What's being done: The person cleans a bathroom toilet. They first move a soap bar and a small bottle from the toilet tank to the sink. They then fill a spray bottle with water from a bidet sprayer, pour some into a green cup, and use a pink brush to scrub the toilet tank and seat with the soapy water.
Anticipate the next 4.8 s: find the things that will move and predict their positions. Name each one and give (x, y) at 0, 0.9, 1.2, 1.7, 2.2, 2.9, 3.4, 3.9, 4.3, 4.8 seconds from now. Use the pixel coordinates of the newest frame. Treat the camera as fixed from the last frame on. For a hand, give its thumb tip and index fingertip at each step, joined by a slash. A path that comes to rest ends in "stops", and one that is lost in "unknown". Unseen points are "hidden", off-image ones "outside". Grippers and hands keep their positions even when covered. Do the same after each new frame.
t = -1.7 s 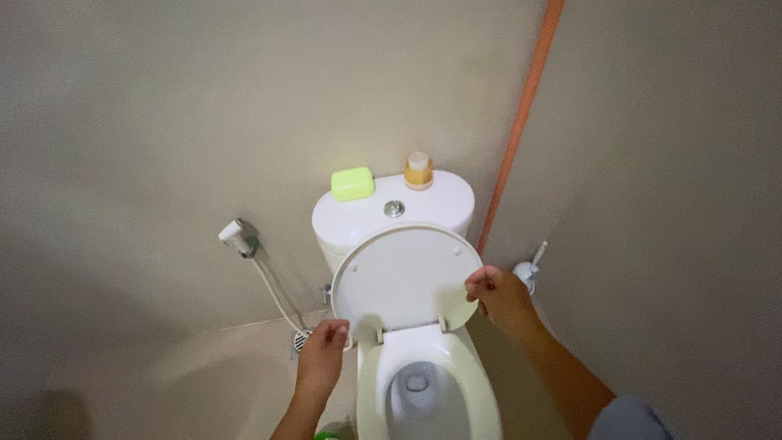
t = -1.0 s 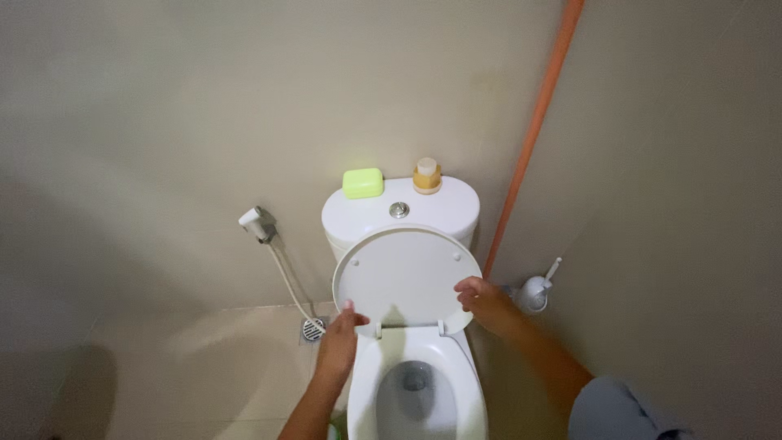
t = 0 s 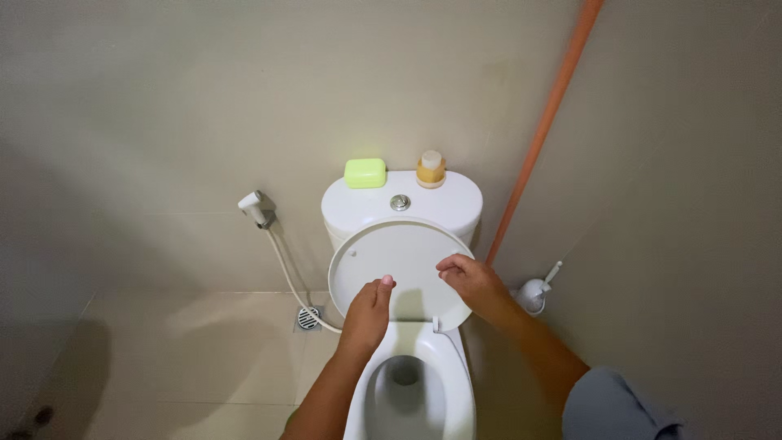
left hand: (387, 276)/(391, 285) (399, 264)/(389, 254) (376, 235)/(356, 205) (367, 237)/(343, 208) (355, 227)/(326, 209) (373, 208)/(334, 181) (371, 193)/(352, 157) (373, 201)/(364, 171) (377, 196)/(366, 165) (376, 205)/(361, 173)
right hand: (443, 275)/(440, 273) (438, 259)/(438, 243) (434, 241)/(445, 194) (435, 214)/(455, 197) (435, 206)/(487, 186) (445, 211)/(481, 190) (428, 186)/(462, 164) (422, 185)/(455, 158) (424, 187)/(452, 159) (426, 193)/(456, 164)

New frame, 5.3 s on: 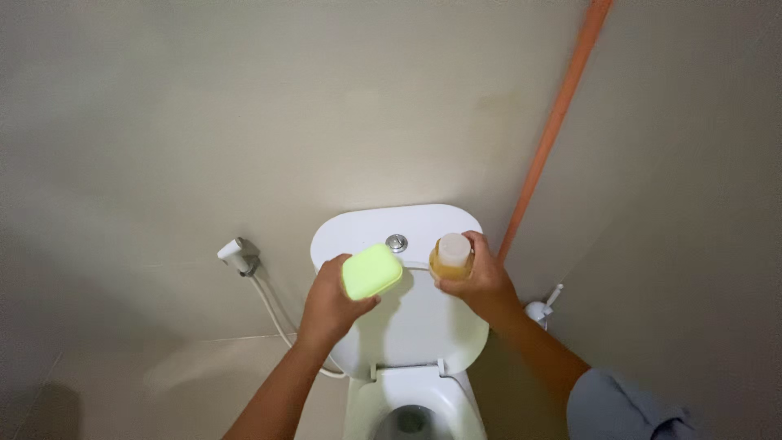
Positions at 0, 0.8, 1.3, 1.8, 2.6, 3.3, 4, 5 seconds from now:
lime green soap box: (371, 271) (412, 364) (377, 385) outside outside hidden hidden hidden
small amber bottle with white cap: (451, 258) (490, 338) (445, 351) (297, 406) outside outside outside hidden
left hand: (377, 300)/(354, 261) (408, 376)/(374, 328) (382, 391)/(354, 350) outside/(230, 407) outside outside outside unknown
right hand: (436, 282)/(458, 236) (458, 352)/(472, 291) (426, 364)/(443, 293) (326, 403)/(335, 331) outside/(35, 415) outside outside outside

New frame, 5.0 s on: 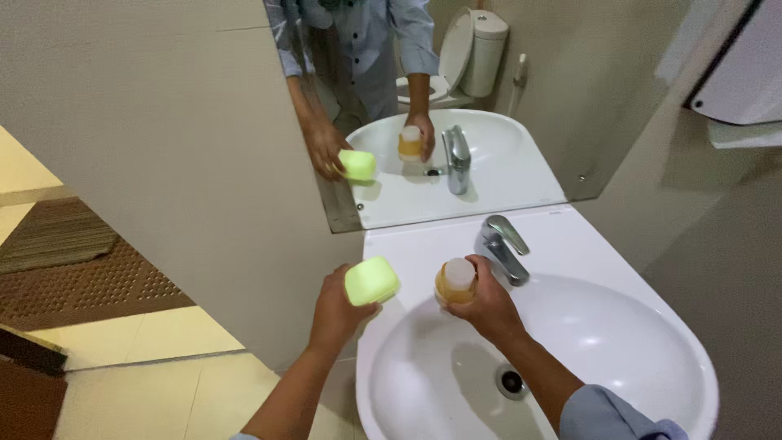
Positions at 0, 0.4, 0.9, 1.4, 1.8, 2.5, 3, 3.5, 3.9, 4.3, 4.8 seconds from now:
lime green soap box: (371, 281) (362, 284) (373, 275) (390, 264) (384, 243) (384, 243) (384, 243) hidden hidden hidden hidden
small amber bottle with white cap: (457, 281) (435, 279) (435, 278) (447, 266) (436, 243) (436, 243) (436, 243) hidden hidden hidden hidden
left hand: (379, 307)/(351, 266) (375, 311)/(348, 272) (390, 304)/(364, 263) (411, 299)/(365, 246) (415, 281)/(365, 244) (566, 334)/(526, 265) outside outside outside outside outside
right hand: (443, 306)/(465, 258) (433, 303)/(452, 261) (436, 304)/(460, 264) (441, 295)/(477, 253) (440, 287)/(482, 246) (613, 358)/(663, 318) outside outside outside unknown

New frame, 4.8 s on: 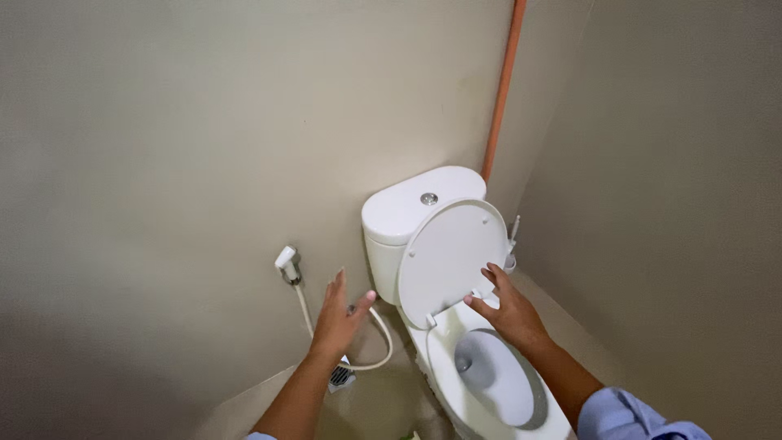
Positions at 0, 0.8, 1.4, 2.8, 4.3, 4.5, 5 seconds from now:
green plastic cup with long handle: hidden (402, 436) (402, 436) outside (392, 362) (400, 362) (406, 344)
white spray bottle with red trigger: hidden (408, 432) (408, 432) (405, 431) (404, 338) (416, 341) (426, 317)
pink scrub brush: hidden outside outside outside (373, 373) (378, 371) (383, 347)
left hand: (371, 296)/(339, 273) (385, 362)/(353, 346) (394, 429)/(368, 411) outside/(385, 430) (356, 337)/(357, 330) (363, 329)/(364, 320) (369, 302)/(371, 299)
right hand: (465, 301)/(491, 266) (439, 364)/(456, 331) (426, 429)/(436, 398) (409, 427)/(408, 407) (407, 292)/(398, 276) (406, 294)/(407, 284) (409, 294)/(417, 276)

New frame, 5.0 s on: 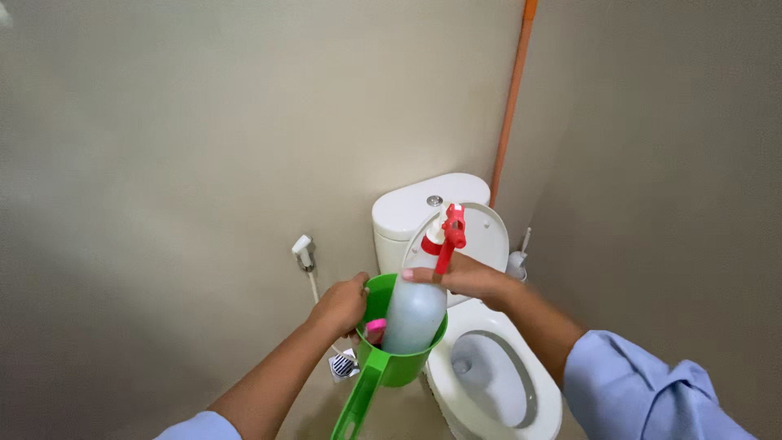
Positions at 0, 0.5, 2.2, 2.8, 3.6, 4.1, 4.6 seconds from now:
green plastic cup with long handle: (401, 330) (399, 311) (363, 308) (383, 301) (370, 293) (353, 291) (306, 306)
white spray bottle with red trigger: (419, 297) (418, 268) (382, 258) (408, 259) (386, 244) (358, 243) (304, 279)
pink scrub brush: (375, 330) (371, 306) (323, 310) (360, 307) (360, 289) (339, 290) (289, 322)
white bidet sprayer: (303, 252) (303, 252) (303, 252) (303, 252) (303, 252) (303, 252) (320, 252)
left hand: (365, 289)/(368, 287) (362, 268)/(366, 263) (319, 263)/(326, 258) (343, 263)/(351, 257) (345, 271)/(346, 282) (355, 281)/(358, 284) (295, 326)/(283, 315)
right hand: (403, 276)/(414, 261) (467, 215)/(470, 203) (673, 167)/(672, 145) (433, 296)/(434, 255) (372, 278)/(396, 249) (348, 281)/(369, 241) (350, 272)/(349, 259)

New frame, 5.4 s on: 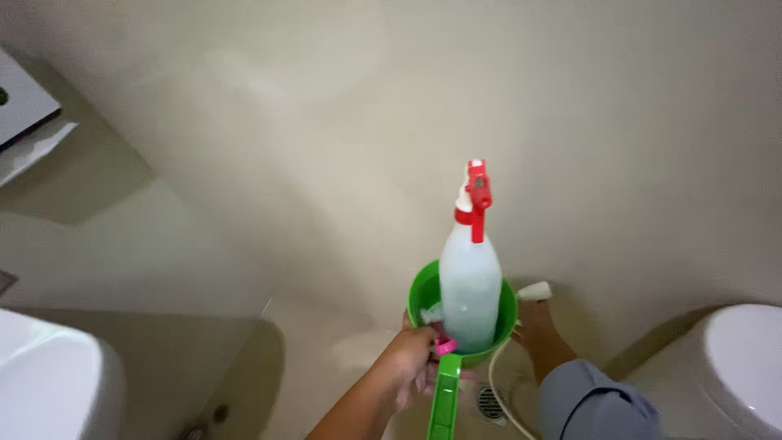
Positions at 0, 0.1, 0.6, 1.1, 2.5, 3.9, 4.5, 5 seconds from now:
green plastic cup with long handle: (462, 313) (468, 310) (448, 297) (452, 312) (571, 301) (578, 334) (584, 351) (589, 362)
white spray bottle with red trigger: (470, 271) (476, 269) (459, 256) (463, 263) (605, 236) (620, 273) (626, 293) (637, 300)
pink scrub brush: (441, 340) (447, 337) (437, 324) (435, 322) (571, 297) (581, 329) (587, 346) (594, 355)
white bidet sprayer: (530, 296) (538, 295) (555, 294) outside outside hidden hidden outside
left hand: (437, 329)/(441, 325) (444, 329)/(440, 319) (432, 316)/(416, 300) (435, 318)/(431, 315) (560, 295)/(570, 303) (564, 332)/(553, 317) (570, 348)/(563, 336) (574, 356)/(584, 355)
right hand: (497, 297)/(511, 291) (501, 294)/(515, 289) (531, 288)/(537, 289) (738, 413)/(679, 410) outside outside outside outside

